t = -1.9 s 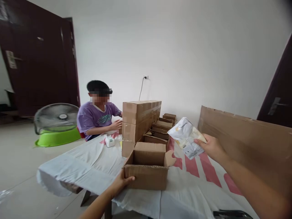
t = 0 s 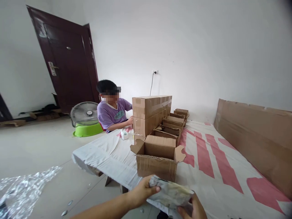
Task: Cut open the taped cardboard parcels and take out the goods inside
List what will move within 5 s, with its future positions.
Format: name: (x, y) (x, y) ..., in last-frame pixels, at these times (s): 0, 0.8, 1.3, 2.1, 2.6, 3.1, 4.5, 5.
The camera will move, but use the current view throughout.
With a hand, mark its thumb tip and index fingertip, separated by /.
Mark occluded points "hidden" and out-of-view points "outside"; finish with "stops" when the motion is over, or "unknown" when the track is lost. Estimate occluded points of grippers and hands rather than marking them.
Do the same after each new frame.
bunch of white and yellow sachets: (170, 193) (157, 177) (157, 175) (163, 170) (163, 167) (163, 170) (159, 168) (159, 168)
left hand: (162, 188)/(161, 185) (153, 155)/(149, 144) (151, 175)/(146, 166) (153, 166)/(145, 155) (152, 163)/(145, 152) (156, 169)/(146, 152) (153, 165)/(143, 151) (152, 162)/(145, 152)

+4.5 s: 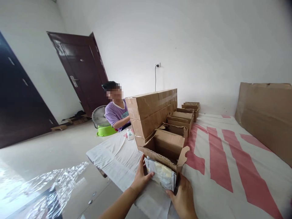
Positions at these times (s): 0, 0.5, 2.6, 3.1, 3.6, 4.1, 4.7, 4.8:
left hand: (152, 171)/(144, 154) (151, 167)/(145, 154) (156, 180)/(146, 156) (156, 179)/(146, 155) (156, 177)/(146, 156) stops
right hand: (171, 188)/(178, 172) (172, 187)/(177, 182) unknown

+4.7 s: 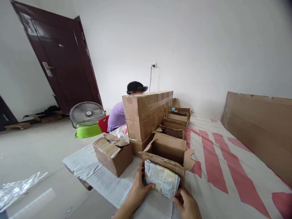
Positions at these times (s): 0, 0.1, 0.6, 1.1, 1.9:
open brown cardboard box with notched flaps: (166, 158) (166, 158) (167, 155) (171, 146) (171, 145)
bunch of white and yellow sachets: (162, 179) (161, 179) (165, 175) (167, 159) (167, 160)
left hand: (152, 183)/(142, 162) (152, 183)/(142, 161) (157, 184)/(146, 156) (162, 167)/(152, 151) (99, 167)/(99, 166)
right hand: (175, 195)/(176, 198) (175, 196)/(176, 198) (175, 196)/(175, 187) (177, 193)/(177, 180) (175, 199)/(174, 195)

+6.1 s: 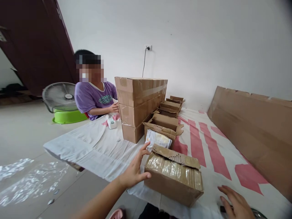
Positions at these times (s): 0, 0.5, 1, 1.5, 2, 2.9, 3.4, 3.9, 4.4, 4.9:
taped cardboard parcel with torn flap: (174, 175) (174, 173) (174, 172) (168, 175) (171, 172) (171, 172) (172, 172) (172, 172) (172, 172) (169, 172)
green and black utility knife: (242, 212) (242, 212) (237, 192) (189, 157) (224, 171) (222, 175) (228, 196) (232, 206) stops
left hand: (151, 176)/(151, 155) (151, 177)/(154, 151) (151, 180)/(151, 149) stops

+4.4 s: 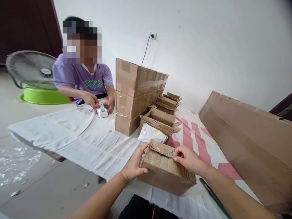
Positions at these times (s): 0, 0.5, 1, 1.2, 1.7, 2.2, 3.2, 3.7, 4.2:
right hand: (176, 158)/(176, 158) (182, 154)/(180, 159) (182, 160)/(180, 166) (182, 162)/(179, 167) (183, 156)/(177, 155) (179, 155)/(177, 159) (178, 151)/(178, 157) (215, 202)/(221, 212) unknown

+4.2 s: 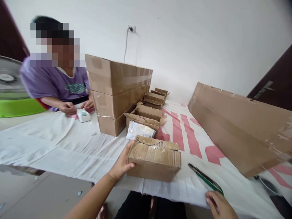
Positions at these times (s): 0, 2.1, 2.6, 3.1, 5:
taped cardboard parcel with torn flap: (154, 159) (156, 162) (153, 160) (156, 158) (137, 151)
purple tissue pack: hidden (149, 156) (149, 156) (148, 157) (177, 190)
left hand: (133, 164)/(134, 139) (128, 176)/(133, 178) (134, 170)/(134, 175) (135, 172)/(136, 171) (156, 195)/(156, 174)

